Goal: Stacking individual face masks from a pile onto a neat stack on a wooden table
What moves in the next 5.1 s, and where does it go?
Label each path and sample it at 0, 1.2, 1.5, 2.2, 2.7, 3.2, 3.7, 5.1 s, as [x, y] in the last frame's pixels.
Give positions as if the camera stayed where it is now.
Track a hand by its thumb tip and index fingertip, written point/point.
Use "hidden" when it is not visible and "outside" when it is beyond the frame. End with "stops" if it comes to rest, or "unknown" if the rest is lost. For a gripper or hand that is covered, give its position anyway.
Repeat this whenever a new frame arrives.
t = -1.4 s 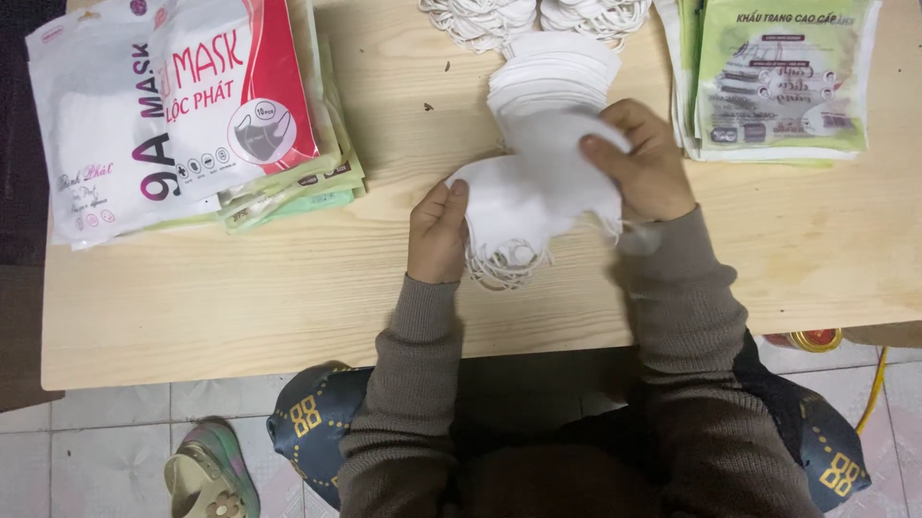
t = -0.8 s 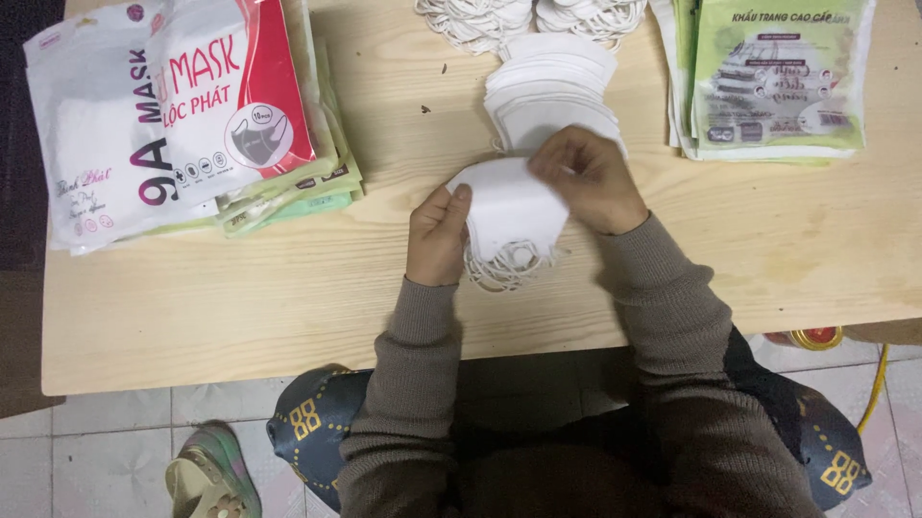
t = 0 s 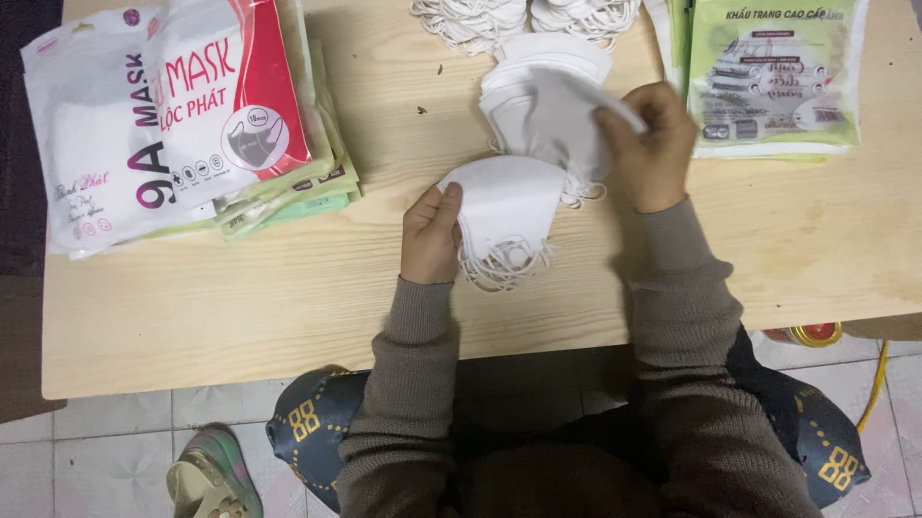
white face mask: [573, 122] [509, 197] [509, 197] hidden hidden hidden hidden hidden
white face mask: hidden [543, 127] [543, 127] [528, 176] [508, 191] [513, 199] [510, 200] hidden
white face mask: hidden hidden hidden [545, 122] [545, 122] [545, 122] [547, 132] [517, 182]
left hand: [457, 186]/[463, 203] [462, 190]/[468, 206] [462, 189]/[474, 193] [459, 180]/[467, 164] [455, 185]/[468, 173] [468, 191]/[477, 173] stops
right hand: [601, 109]/[622, 114] [565, 128]/[582, 106] [563, 147]/[587, 106] [538, 167]/[554, 140] [520, 182]/[536, 168] [563, 145]/[588, 100] [588, 129]/[583, 121] [541, 169]/[546, 149]

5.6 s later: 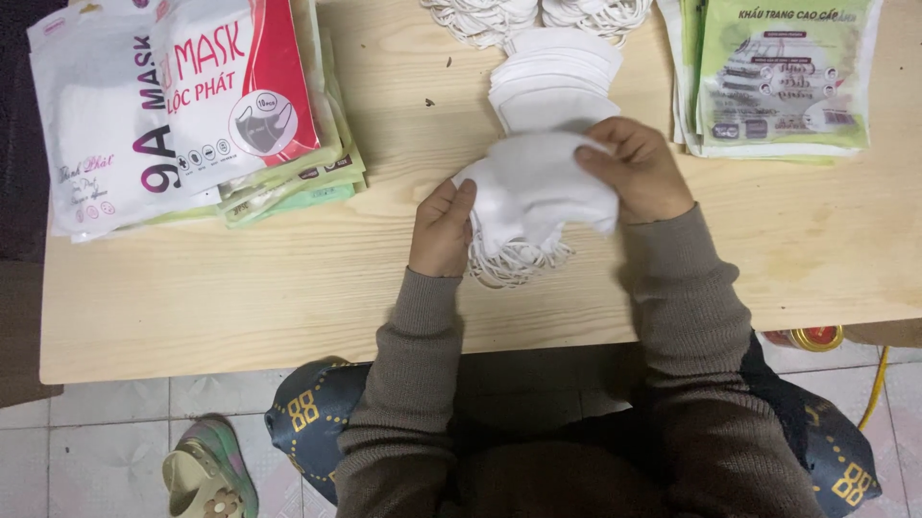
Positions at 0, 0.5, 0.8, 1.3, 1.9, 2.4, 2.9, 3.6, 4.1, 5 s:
white face mask: [555, 177] [524, 189] [528, 194] [522, 191] hidden hidden hidden hidden hidden hidden
white face mask: [555, 111] [555, 111] [555, 111] [586, 108] [525, 185] [524, 189] [522, 187] hidden hidden hidden
white face mask: hidden hidden hidden hidden [552, 116] [552, 116] [598, 101] [527, 182] [528, 193] hidden
white face mask: hidden hidden hidden hidden hidden hidden hidden [559, 110] [564, 131] [569, 168]
left hand: [466, 184]/[475, 175] [481, 175]/[491, 169] [479, 189]/[487, 171] [475, 187]/[485, 179] [469, 174]/[482, 167] [476, 184]/[484, 173] [485, 197]/[475, 148] [483, 195]/[487, 181] [475, 188]/[482, 188] [471, 179]/[486, 184]
right hand: [558, 142]/[564, 132] [546, 165]/[553, 157] [582, 140]/[610, 90] [640, 96]/[652, 95] [562, 156]/[574, 150] [574, 143]/[608, 96] [657, 85]/[670, 92] [568, 145]/[576, 145] [581, 159]/[600, 122] [582, 152]/[588, 148]

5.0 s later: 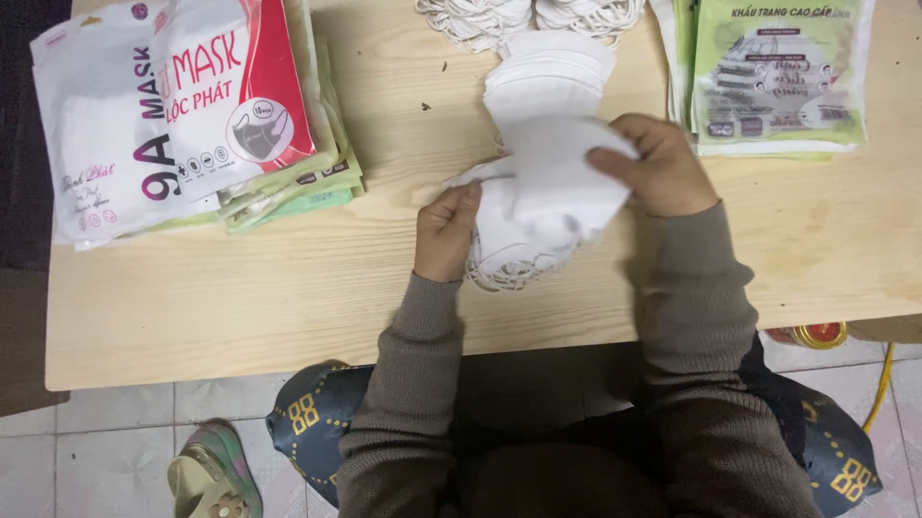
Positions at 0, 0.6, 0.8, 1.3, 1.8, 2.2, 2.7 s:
stack of white face masks: [516, 226] [523, 214] [525, 214] [528, 215] [529, 210] [505, 194] [514, 205]
white face mask: [568, 170] [528, 204] [529, 204] [531, 205] [532, 196] [505, 177] [516, 193]
white face mask: [542, 101] [542, 101] [542, 101] [542, 101] [543, 114] [578, 97] [651, 132]
left hand: [471, 183]/[485, 187] [462, 176]/[485, 198] [474, 193]/[482, 203] [484, 193]/[491, 205] [478, 194]/[475, 176] [436, 189]/[442, 174] [470, 191]/[472, 178]
right hand: [580, 154]/[587, 150] [541, 183]/[548, 182] [536, 177]/[544, 179] [567, 126]/[597, 91] [570, 130]/[583, 86] [622, 86]/[633, 85] [666, 104]/[673, 78]

